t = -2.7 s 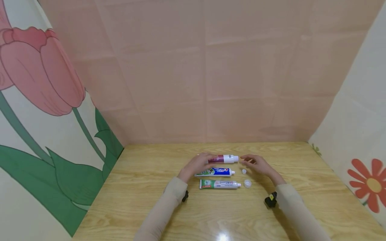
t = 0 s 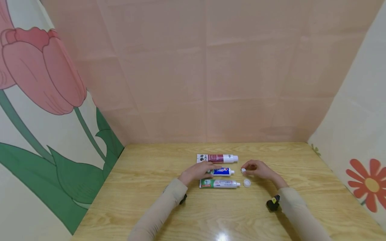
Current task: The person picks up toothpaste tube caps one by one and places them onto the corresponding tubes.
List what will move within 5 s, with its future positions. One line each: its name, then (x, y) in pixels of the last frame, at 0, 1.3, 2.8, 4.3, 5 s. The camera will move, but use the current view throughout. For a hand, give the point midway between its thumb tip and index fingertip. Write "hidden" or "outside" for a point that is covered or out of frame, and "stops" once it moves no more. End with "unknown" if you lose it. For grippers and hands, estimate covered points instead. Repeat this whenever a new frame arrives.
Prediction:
blue toothpaste tube: (218, 171) (219, 162) stops
small white cap: (243, 170) (242, 162) (241, 160) (237, 160) (238, 160)
left hand: (225, 173) (225, 164) stops
right hand: (251, 171) (249, 162) stops

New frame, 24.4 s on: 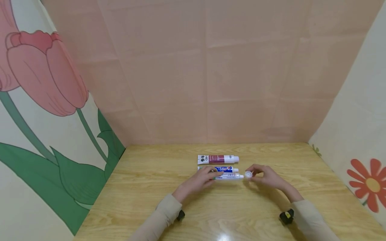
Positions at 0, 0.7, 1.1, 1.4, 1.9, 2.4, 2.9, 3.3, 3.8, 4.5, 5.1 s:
green and white toothpaste tube: (223, 176) (220, 172) stops
large white cap: (249, 175) (245, 172) (244, 171) (243, 171) (242, 171) stops
right hand: (255, 177) (251, 172) (249, 172) (248, 173) (247, 172) (247, 172) (247, 171) stops

